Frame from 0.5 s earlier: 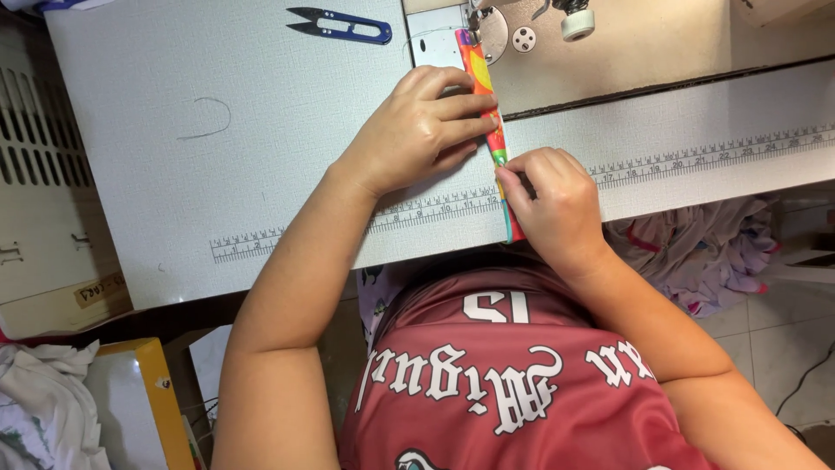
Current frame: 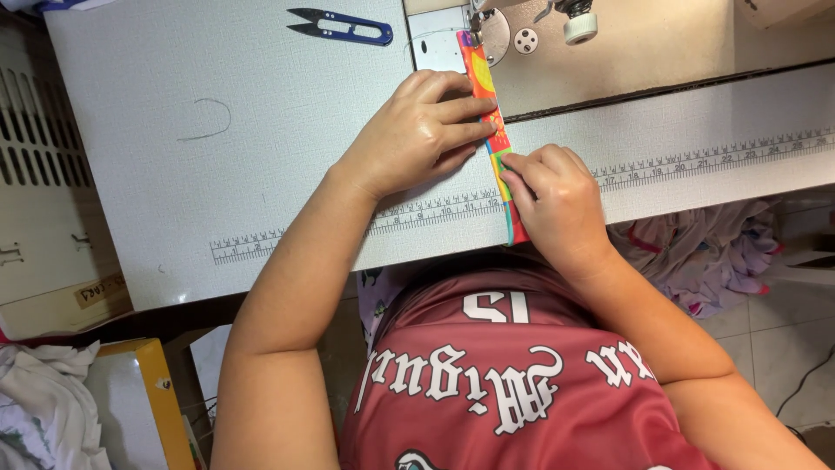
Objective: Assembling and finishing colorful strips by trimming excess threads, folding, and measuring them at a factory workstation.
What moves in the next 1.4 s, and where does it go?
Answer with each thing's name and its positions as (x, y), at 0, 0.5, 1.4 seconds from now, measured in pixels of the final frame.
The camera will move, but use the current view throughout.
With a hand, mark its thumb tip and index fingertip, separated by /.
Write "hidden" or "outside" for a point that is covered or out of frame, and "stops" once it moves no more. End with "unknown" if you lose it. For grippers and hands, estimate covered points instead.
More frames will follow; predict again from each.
left hand: (482, 142)/(496, 127) (474, 136)/(491, 103) (462, 105)/(467, 48)
right hand: (505, 171)/(506, 157) (482, 197)/(484, 149) (476, 197)/(482, 151)

